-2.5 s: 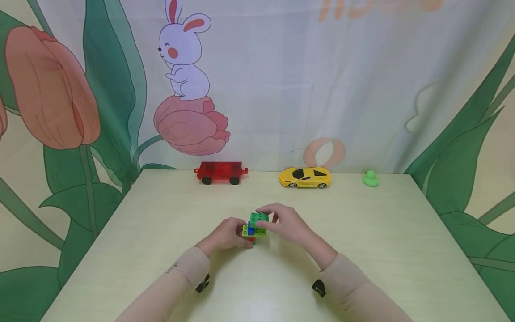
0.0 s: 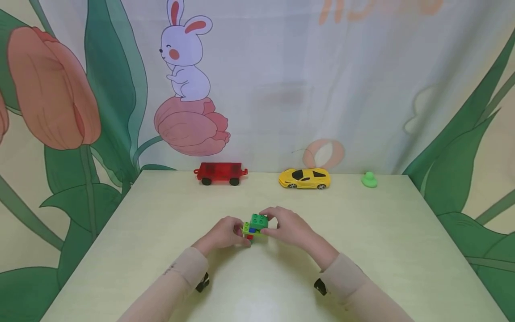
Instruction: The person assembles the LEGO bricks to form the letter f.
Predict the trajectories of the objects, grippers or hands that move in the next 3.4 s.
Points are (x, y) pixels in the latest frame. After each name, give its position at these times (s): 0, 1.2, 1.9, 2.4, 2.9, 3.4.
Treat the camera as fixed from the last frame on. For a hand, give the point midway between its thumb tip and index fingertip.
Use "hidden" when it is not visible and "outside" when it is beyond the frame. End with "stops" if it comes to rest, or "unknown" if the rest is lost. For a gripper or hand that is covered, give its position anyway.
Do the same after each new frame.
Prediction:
green LEGO brick: (259, 220) (278, 198) (275, 204) (273, 208) (272, 213) (271, 215)
multicolored LEGO brick stack: (250, 233) (270, 214) (270, 219) (269, 223) (268, 226) (267, 229)
left hand: (249, 232) (265, 222) (265, 224) (264, 227) (263, 231) (263, 232)
right hand: (260, 217) (280, 198) (278, 202) (276, 205) (276, 209) (275, 211)

